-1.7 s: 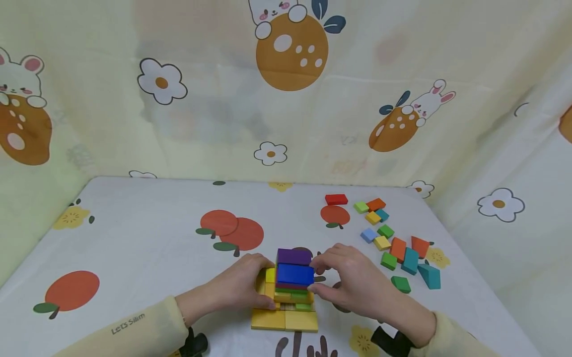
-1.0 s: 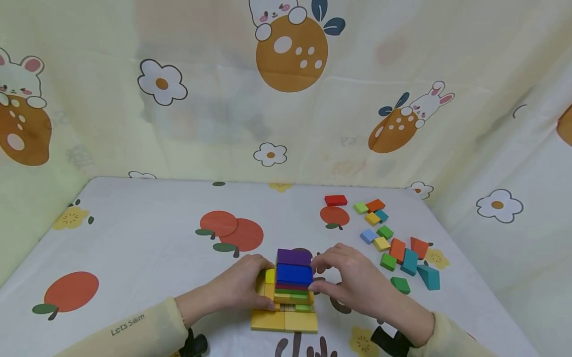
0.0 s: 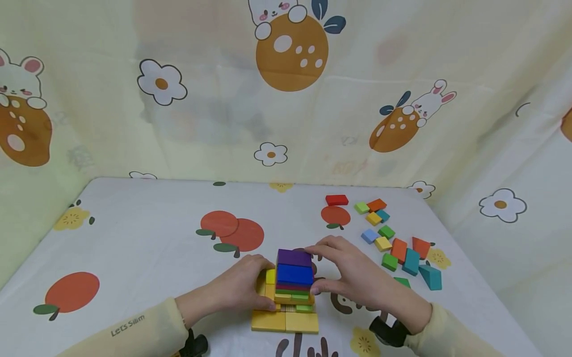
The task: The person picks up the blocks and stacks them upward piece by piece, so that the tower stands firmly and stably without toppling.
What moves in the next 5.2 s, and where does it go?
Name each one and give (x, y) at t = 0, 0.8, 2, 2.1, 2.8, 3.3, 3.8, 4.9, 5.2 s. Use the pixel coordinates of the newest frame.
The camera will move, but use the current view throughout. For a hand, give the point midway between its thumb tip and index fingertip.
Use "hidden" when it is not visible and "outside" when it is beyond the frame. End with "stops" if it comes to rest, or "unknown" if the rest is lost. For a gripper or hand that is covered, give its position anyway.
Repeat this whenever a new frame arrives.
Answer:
red rectangular block: (337, 200) (337, 200) (337, 200) (337, 200) (337, 215) (332, 254) (333, 258) (296, 251) (296, 252)
right hand: (314, 266) (315, 265) (354, 213) (353, 210) (346, 216) (343, 254) (348, 260) (316, 252) (316, 253)

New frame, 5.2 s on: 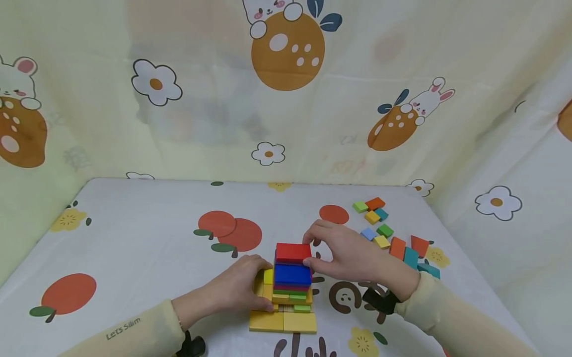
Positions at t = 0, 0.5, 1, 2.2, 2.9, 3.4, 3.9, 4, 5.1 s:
orange rectangular block: (375, 203) (375, 203) (375, 203) (371, 205) (383, 221) (356, 226) (340, 257) (340, 258) (305, 261)
right hand: (313, 254) (313, 256) (314, 248) (379, 209) (395, 224) (372, 231) (354, 260) (356, 260) (330, 262)

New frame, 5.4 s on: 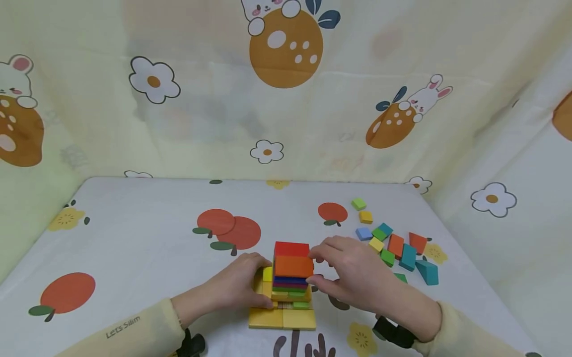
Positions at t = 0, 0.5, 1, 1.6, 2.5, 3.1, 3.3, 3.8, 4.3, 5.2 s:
pale yellow square block: (376, 244) (376, 244) (376, 244) (376, 244) (376, 244) (376, 244) (376, 244) (376, 244) (375, 245) (339, 234)
left hand: (284, 283) (284, 283) (284, 283) (284, 283) (292, 264) (299, 258) stops
right hand: (318, 268) (317, 269) (317, 268) (309, 259) (309, 259) (309, 260) (313, 255) (375, 221) (386, 249) (351, 240)

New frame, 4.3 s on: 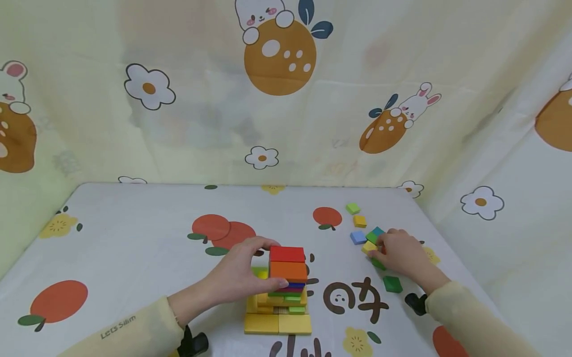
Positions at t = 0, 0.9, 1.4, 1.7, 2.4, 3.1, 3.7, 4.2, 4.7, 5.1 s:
pale yellow square block: (369, 248) (333, 238) (285, 250) (282, 249) stops
green square block: (372, 237) (372, 237) (372, 237) (372, 237) (372, 237) (372, 234) (363, 256) (335, 280) (333, 261) (303, 246)
right hand: (380, 252) (345, 244) (299, 252) (296, 251) (294, 250) (369, 233) (369, 257) (345, 281) (343, 263) (318, 248)

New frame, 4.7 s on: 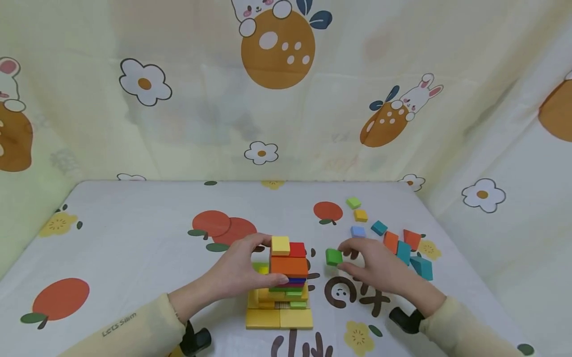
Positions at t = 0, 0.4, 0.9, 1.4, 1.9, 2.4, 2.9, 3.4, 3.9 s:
green square block: (334, 257) (303, 243) (299, 245) stops
light blue square block: (357, 232) (357, 232) (357, 232) (357, 232) (357, 232) (351, 243) (344, 259) (342, 248) (295, 262)
right hand: (344, 259) (318, 244) (312, 245) (319, 229) (361, 218) (360, 243) (354, 259) (353, 250) (311, 261)

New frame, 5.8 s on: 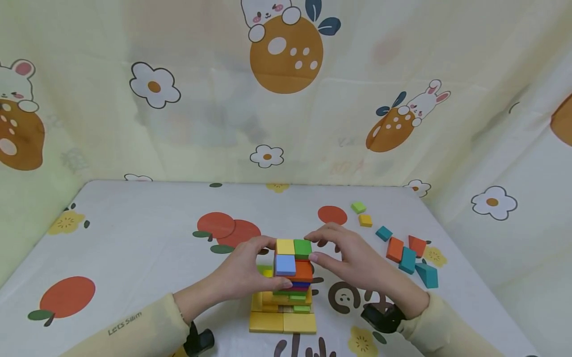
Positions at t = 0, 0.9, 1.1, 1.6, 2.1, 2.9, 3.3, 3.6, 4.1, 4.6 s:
teal square block: (383, 233) (383, 233) (383, 233) (383, 233) (383, 233) (342, 272) (342, 272) (339, 253) (311, 267) (305, 267)
right hand: (316, 247) (315, 245) (315, 245) (330, 227) (386, 228) (349, 270) (354, 272) (351, 258) (326, 269) (322, 266)

